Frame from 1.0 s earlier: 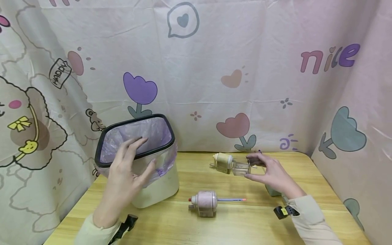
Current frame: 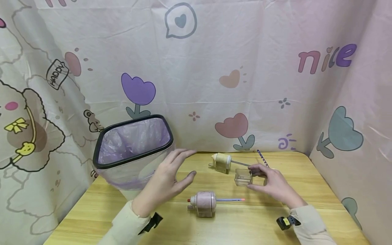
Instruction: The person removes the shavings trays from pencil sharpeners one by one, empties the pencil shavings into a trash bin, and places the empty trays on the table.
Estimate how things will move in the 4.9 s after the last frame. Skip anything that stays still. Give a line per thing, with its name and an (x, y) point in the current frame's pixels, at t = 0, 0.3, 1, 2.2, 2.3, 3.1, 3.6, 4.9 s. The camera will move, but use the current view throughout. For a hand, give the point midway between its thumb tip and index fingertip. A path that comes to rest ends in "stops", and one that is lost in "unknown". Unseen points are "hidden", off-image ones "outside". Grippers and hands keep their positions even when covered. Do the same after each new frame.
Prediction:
clear pinkish-grey shavings tray: (243, 178) (244, 181) (244, 190) (241, 205) stops
left hand: (191, 164) (200, 164) (208, 159) (217, 157) (217, 157) (220, 159) stops
right hand: (246, 178) (246, 182) (246, 192) (242, 207) (242, 208) (244, 207) (246, 206) (248, 204)

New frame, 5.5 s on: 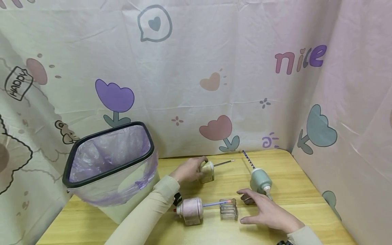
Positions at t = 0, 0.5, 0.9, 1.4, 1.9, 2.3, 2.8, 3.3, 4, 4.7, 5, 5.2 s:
yellow pencil sharpener with pencil: (206, 171) (206, 172) (207, 172) (206, 170) (203, 169) (201, 170) (197, 175) (196, 183) (198, 192) (199, 198) stops
clear yellowish shavings tray: (208, 178) (207, 179) (208, 179) (208, 177) (207, 177) (205, 179) (202, 183) (202, 192) (205, 203) (206, 208) stops
left hand: (203, 170) (200, 173) (201, 173) (201, 170) (198, 171) (195, 172) (192, 176) (190, 185) (193, 195) (195, 200) stops
right hand: (236, 208) (237, 206) (239, 205) (238, 203) (237, 199) (233, 197) (229, 196) (223, 197) (214, 199) (209, 202) (208, 204) (207, 204)

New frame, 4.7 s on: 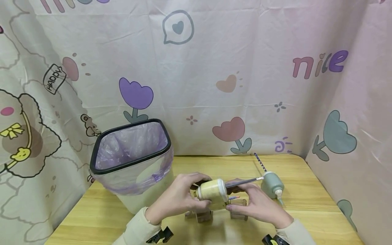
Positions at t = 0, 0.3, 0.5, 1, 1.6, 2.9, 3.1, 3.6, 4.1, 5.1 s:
yellow pencil sharpener with pencil: (212, 193) (213, 194) (212, 195) (211, 195) (212, 195) (210, 196) (209, 196) (209, 196) (209, 196) (205, 198)
left hand: (208, 195) (208, 197) (207, 197) (206, 197) (207, 197) (206, 199) (206, 199) (206, 200) (205, 200) (200, 201)

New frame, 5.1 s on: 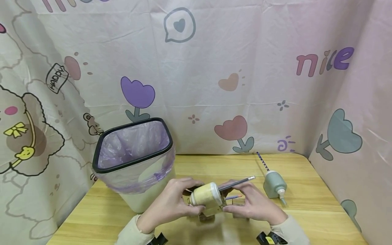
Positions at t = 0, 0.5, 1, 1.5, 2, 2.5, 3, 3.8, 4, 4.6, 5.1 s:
yellow pencil sharpener with pencil: (206, 197) (204, 199) (189, 195) (176, 196) (168, 200) (165, 205) (163, 208) (166, 210) stops
clear yellowish shavings tray: (215, 207) (216, 206) (225, 197) (227, 196) (228, 196) (229, 195) (228, 196) (229, 195) (229, 194) (229, 194) (229, 190)
left hand: (202, 201) (199, 203) (186, 199) (171, 198) (162, 204) (160, 208) (158, 213) (161, 216) (161, 217) (161, 217) (157, 211)
right hand: (216, 201) (217, 202) (228, 197) (231, 196) (231, 197) (232, 196) (232, 198) (232, 197) (233, 196) (232, 196) (232, 192)

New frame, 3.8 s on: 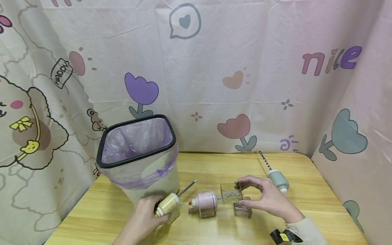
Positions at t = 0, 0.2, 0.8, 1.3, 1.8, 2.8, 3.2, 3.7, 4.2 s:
clear yellowish shavings tray: (231, 193) (231, 193) (231, 192) (232, 189) (229, 180) (225, 161) (218, 155) (210, 145) (203, 138)
left hand: (163, 213) (163, 213) (163, 213) (160, 208) (147, 198) (84, 157) (88, 154) (92, 152) (95, 154)
right hand: (235, 195) (235, 194) (235, 194) (234, 190) (232, 182) (229, 162) (223, 156) (214, 145) (206, 138)

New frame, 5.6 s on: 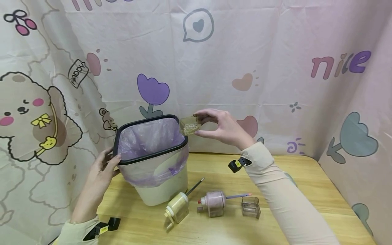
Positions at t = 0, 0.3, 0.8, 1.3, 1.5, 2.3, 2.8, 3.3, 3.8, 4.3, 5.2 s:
clear yellowish shavings tray: (190, 125) (186, 125) (178, 124) (172, 127) (172, 128) (173, 132) (170, 131) (170, 131) (173, 130) (177, 131) (187, 125)
right hand: (190, 125) (186, 125) (177, 124) (168, 128) (167, 129) (167, 133) (163, 132) (162, 133) (166, 131) (172, 132) (186, 125)

